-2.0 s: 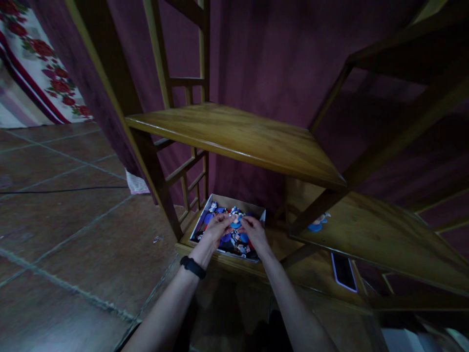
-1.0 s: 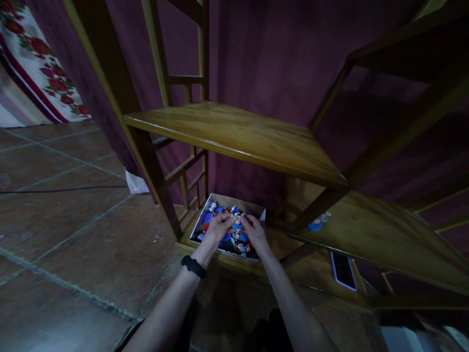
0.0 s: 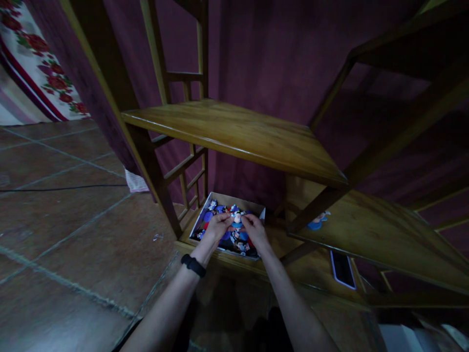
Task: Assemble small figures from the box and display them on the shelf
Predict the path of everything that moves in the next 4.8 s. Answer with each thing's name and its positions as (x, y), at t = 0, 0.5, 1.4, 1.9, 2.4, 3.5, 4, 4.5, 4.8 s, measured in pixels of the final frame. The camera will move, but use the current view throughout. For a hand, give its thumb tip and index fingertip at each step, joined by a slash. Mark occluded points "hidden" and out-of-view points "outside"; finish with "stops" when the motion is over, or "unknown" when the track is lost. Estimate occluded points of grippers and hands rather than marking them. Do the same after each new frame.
left hand: (239, 218)/(237, 218) (237, 218)/(235, 216) (237, 218)/(235, 217) (240, 224)/(237, 217) (240, 227)/(238, 211) (239, 225)/(237, 211) (241, 224)/(240, 215) (242, 227)/(239, 213) (238, 229)/(242, 212)
right hand: (242, 217)/(239, 218) (241, 217)/(240, 216) (242, 217)/(240, 216) (243, 220)/(242, 216) (243, 222)/(243, 213) (243, 222)/(243, 214) (242, 220)/(245, 219) (241, 223)/(243, 219) (241, 227)/(242, 219)

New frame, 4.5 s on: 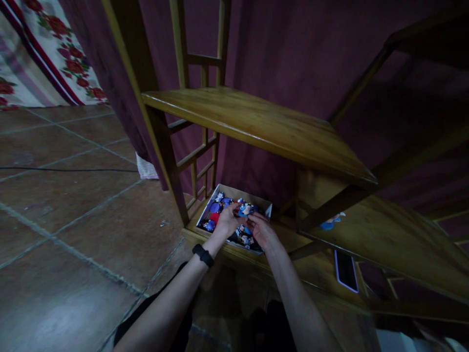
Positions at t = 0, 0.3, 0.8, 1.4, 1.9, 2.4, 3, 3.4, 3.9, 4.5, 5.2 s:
left hand: (249, 220)/(246, 206) (244, 222)/(249, 205) (242, 225)/(254, 209) (246, 227)/(256, 215) (247, 227)/(258, 215) (242, 222)/(245, 202) (248, 221)/(244, 208) (248, 224)/(248, 210) (246, 218)/(247, 210) (242, 215)/(240, 210) (244, 216)/(241, 210)

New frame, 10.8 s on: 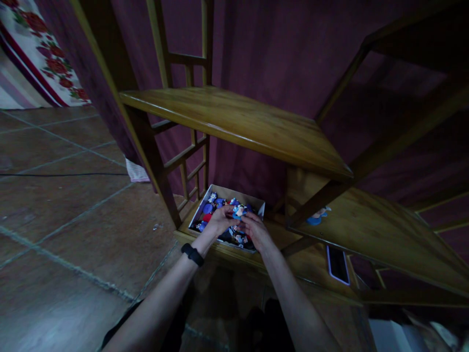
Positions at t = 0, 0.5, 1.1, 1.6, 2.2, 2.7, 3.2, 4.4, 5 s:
small blue and white figurine: (239, 211) (240, 214) hidden hidden (244, 213) (239, 213) (239, 211) (235, 243) (241, 278)
left hand: (241, 223)/(240, 213) (236, 225)/(241, 210) (236, 225)/(248, 210) (239, 225)/(250, 212) (234, 226)/(242, 206) (237, 223)/(237, 211) (242, 221)/(239, 214) (232, 257)/(229, 244) (242, 300)/(239, 277)
right hand: (241, 217)/(240, 214) (241, 219)/(240, 214) (242, 221)/(244, 213) (241, 222)/(243, 214) (242, 222)/(244, 219) (241, 221)/(241, 215) (243, 215)/(244, 212) (241, 253)/(239, 244) (247, 288)/(246, 275)

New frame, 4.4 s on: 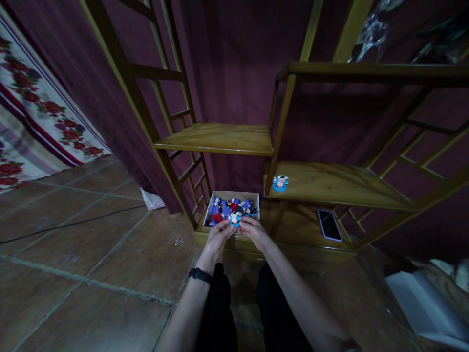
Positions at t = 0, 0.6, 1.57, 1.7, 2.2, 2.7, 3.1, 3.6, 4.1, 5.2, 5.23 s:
small blue and white figurine: (235, 219) (243, 238) (245, 252) (243, 251) (249, 246) (245, 245) (244, 248) (246, 250) stops
left hand: (235, 227)/(232, 222) (245, 249)/(242, 240) (247, 263)/(242, 255) (247, 262)/(242, 254) (253, 256)/(249, 250) (248, 254)/(244, 250) (244, 251)/(243, 252) (247, 253)/(244, 251) (248, 253)/(245, 251) (253, 261)/(248, 249) (253, 261)/(248, 249)
right hand: (240, 223)/(239, 220) (248, 243)/(248, 238) (250, 255)/(248, 250) (248, 255)/(247, 250) (255, 249)/(253, 246) (250, 245)/(248, 245) (248, 247)/(247, 247) stops

